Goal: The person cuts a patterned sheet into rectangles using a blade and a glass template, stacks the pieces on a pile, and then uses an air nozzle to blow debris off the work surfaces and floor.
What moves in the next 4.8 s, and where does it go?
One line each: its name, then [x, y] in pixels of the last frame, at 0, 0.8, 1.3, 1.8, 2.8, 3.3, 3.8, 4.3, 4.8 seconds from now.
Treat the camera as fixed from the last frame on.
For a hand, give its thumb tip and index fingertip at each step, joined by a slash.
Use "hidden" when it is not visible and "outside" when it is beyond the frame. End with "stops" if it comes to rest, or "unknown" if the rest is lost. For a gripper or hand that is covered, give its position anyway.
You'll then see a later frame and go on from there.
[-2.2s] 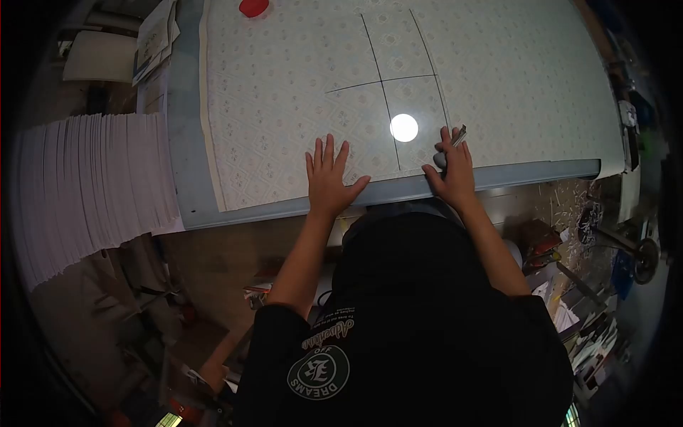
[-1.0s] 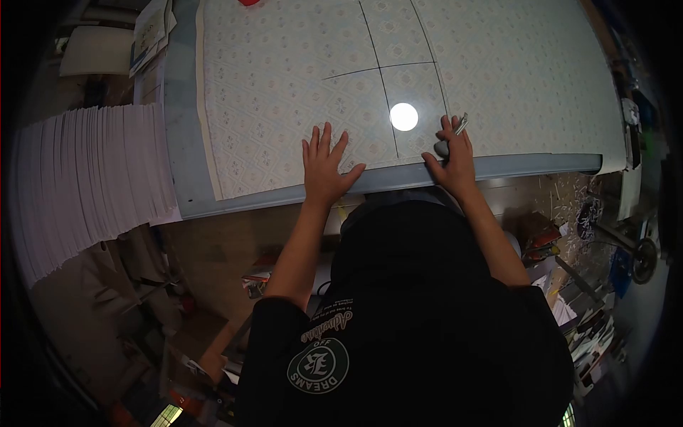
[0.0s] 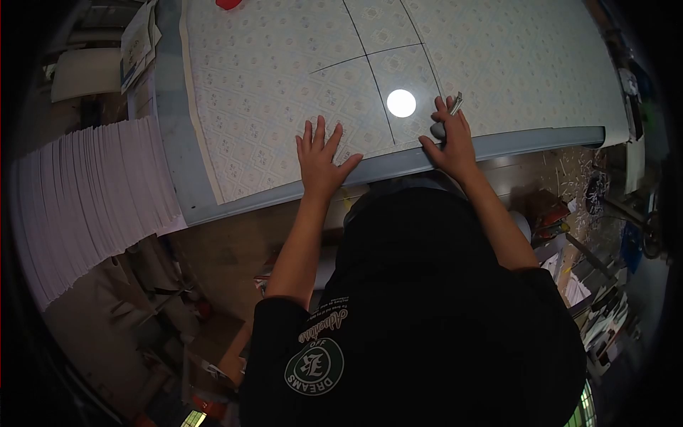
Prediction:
grey utility knife: [448, 115] [447, 116] [447, 116] [448, 115] [478, 133] [470, 140] [468, 140] [465, 129] [449, 76]
right hand: [425, 139]/[436, 116] [423, 140]/[434, 114] [426, 139]/[436, 112] [425, 139]/[439, 101] [464, 129]/[473, 125] [466, 143]/[472, 137] [464, 142]/[471, 136] [458, 130]/[466, 128] [443, 79]/[450, 73]

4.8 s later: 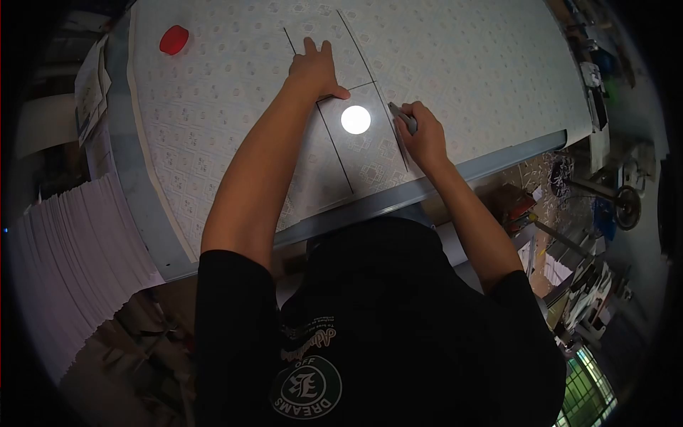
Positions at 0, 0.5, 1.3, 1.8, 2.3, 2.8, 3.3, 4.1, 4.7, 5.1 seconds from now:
grey utility knife: [403, 116] [350, 10] outside outside [254, 28] [241, 30] [412, 150] [428, 173] [424, 173] [399, 185]
left hand: [343, 95]/[324, 47] [344, 98]/[324, 44] [323, 82]/[303, 36] [325, 80]/[303, 33] [325, 80]/[299, 34] [322, 80]/[297, 43] [342, 163]/[325, 128] [340, 178]/[323, 126] stops
right hand: [397, 120]/[405, 113] [346, 14]/[353, 7] [352, 1]/outside [349, 2]/outside [257, 33]/[254, 26] [242, 37]/[239, 31] [414, 153]/[408, 148] [434, 175]/[432, 171] [431, 170]/[428, 170] [405, 182]/[404, 180]

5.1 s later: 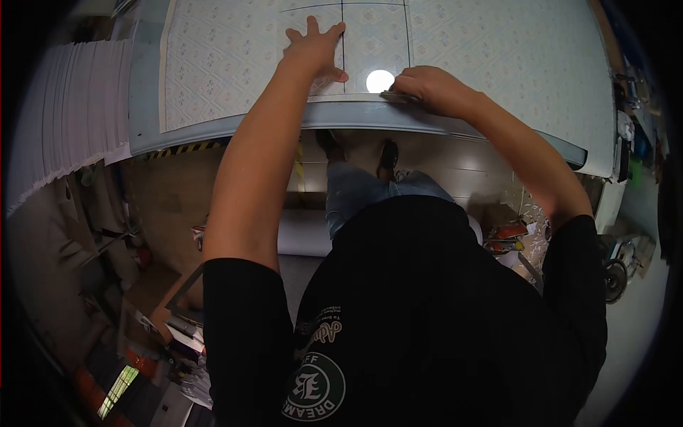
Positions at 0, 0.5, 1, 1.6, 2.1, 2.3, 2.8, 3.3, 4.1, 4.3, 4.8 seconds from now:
grey utility knife: [397, 96] [342, 96] [286, 100] [287, 111] [275, 110] [275, 79] [274, 30] outside outside [338, 15] [455, 44]
glass template with black lines: [343, 3] [343, 3] [343, 3] [343, 3] [343, 3] [343, 3] [343, 3] [343, 3] [343, 3] [348, 8] [455, 34]
left hand: [340, 78]/[341, 25] [293, 74]/[318, 27] [299, 76]/[320, 28] [297, 66]/[319, 31] [306, 65]/[329, 30] [304, 62]/[327, 31] [306, 15]/[317, 7] outside outside outside [290, 63]/[273, 34]
right hand: [405, 95]/[405, 93] [348, 93]/[345, 92] [294, 99]/[288, 96] [289, 120]/[286, 107] [273, 114]/[278, 107] [274, 83]/[276, 75] [273, 32]/[277, 27] outside outside [328, 25]/[338, 7] [442, 52]/[455, 36]

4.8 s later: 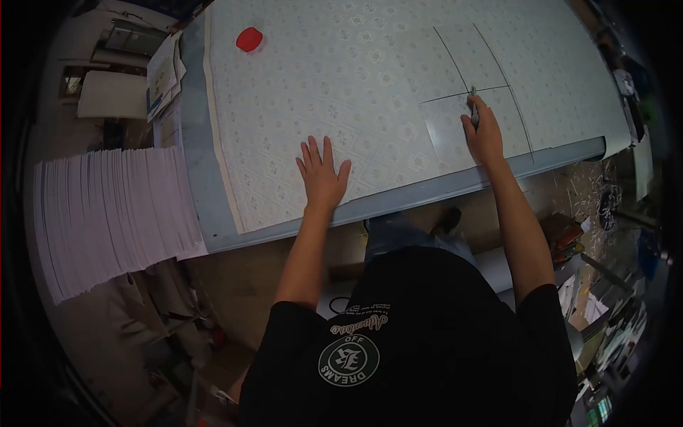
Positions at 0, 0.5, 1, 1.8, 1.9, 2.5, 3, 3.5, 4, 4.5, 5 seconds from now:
grey utility knife: [473, 107] [494, 97] [514, 87] [543, 125] stops
glass template with black lines: [468, 93] [486, 84] [487, 75] [482, 70] stops
left hand: [348, 163]/[325, 139] [431, 151]/[416, 121] [480, 161]/[473, 122] [485, 161]/[467, 124] stops
right hand: [465, 118]/[471, 98] [485, 106]/[491, 87] [504, 98]/[505, 85] [528, 147]/[536, 112] [529, 145]/[537, 110] [529, 147]/[541, 129] [528, 147]/[540, 128] [529, 148]/[539, 127] [529, 148]/[540, 128] [529, 148]/[535, 120] [529, 148]/[534, 123]

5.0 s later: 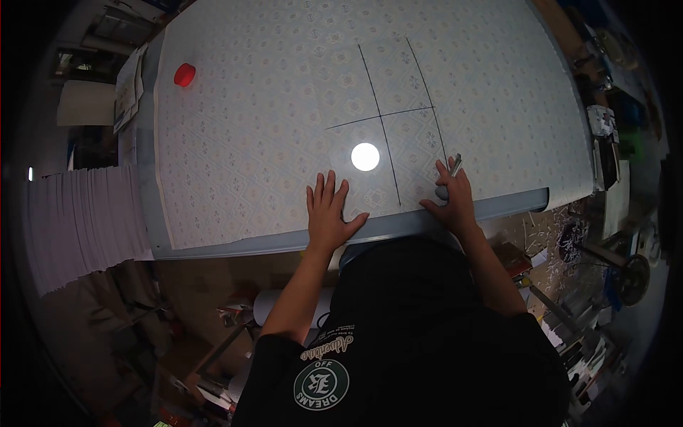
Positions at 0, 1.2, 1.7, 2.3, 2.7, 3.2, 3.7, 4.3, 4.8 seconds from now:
grey utility knife: [449, 178] [468, 203] [469, 203] [463, 181] [456, 139] [420, 42] [419, 40] [419, 26] [396, 28]
right hand: [425, 202]/[437, 176] [464, 208]/[468, 200] [465, 205]/[471, 201] [458, 181]/[464, 177] [452, 141]/[459, 135] [415, 43]/[421, 38] [414, 40]/[420, 38] [420, 33]/[419, 28] [395, 35]/[395, 30]

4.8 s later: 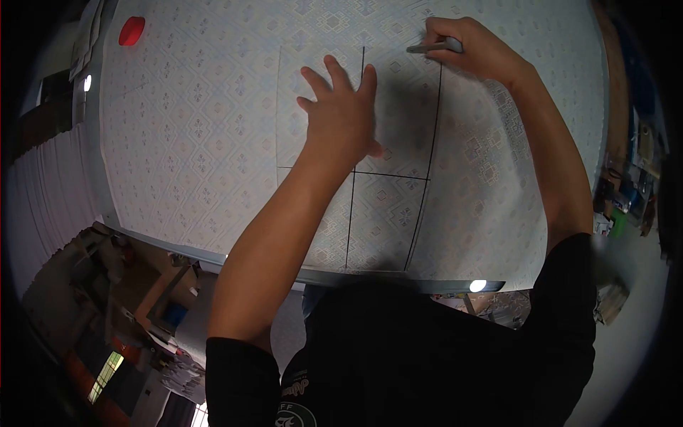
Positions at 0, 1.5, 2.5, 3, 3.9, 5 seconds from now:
grey utility knife: [435, 46] [422, 285] [419, 282] [351, 282] [299, 277] [282, 250]
left hand: [366, 147]/[367, 69] [335, 246]/[325, 194] [332, 240]/[322, 191] [300, 242]/[320, 200] [304, 232]/[321, 200] [297, 211]/[322, 185]
right hand: [429, 56]/[433, 48] [424, 289]/[418, 284] [426, 283]/[419, 280] [355, 282]/[354, 281] [299, 279]/[294, 273] [280, 251]/[286, 251]

